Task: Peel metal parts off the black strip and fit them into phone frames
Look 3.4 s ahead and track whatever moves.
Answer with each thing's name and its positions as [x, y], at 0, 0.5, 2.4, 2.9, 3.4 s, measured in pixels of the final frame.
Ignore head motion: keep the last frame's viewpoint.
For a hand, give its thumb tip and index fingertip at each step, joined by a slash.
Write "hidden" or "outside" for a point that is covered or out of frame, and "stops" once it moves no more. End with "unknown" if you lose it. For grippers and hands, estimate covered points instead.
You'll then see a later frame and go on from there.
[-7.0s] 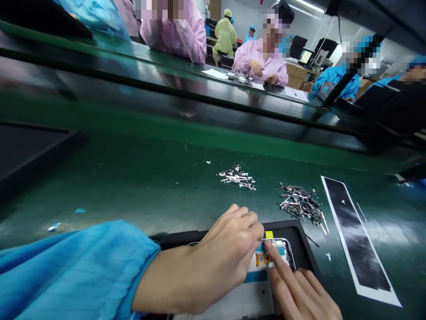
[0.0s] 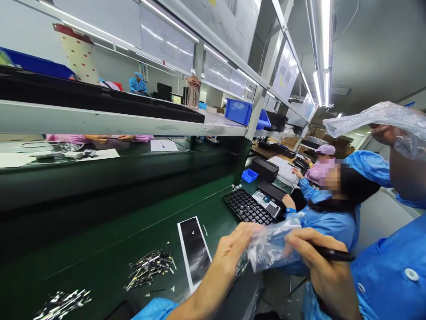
black tweezers: [326, 252] [340, 252] [309, 230] [310, 202] [290, 212]
small clear zip bag of metal parts: [273, 246] [280, 252] [262, 234] [272, 228] [277, 200]
left hand: [257, 228]/[273, 234] [267, 245]/[270, 236] unknown
right hand: [289, 241]/[285, 254] [301, 236]/[296, 237] [288, 233]/[274, 228] [291, 196]/[290, 208] [289, 221]/[296, 205]

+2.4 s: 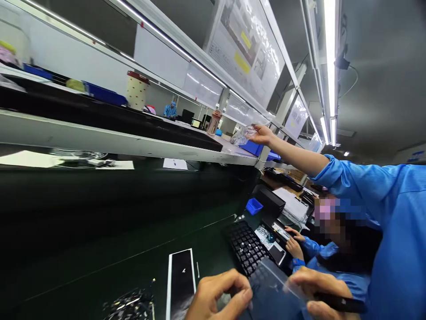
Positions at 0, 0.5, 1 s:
black tweezers: [334, 302] [329, 258] [304, 266]
small clear zip bag of metal parts: [274, 295] [285, 288] [289, 247]
right hand: [308, 301]/[289, 289] [307, 246]/[305, 262] [303, 278]/[312, 258]

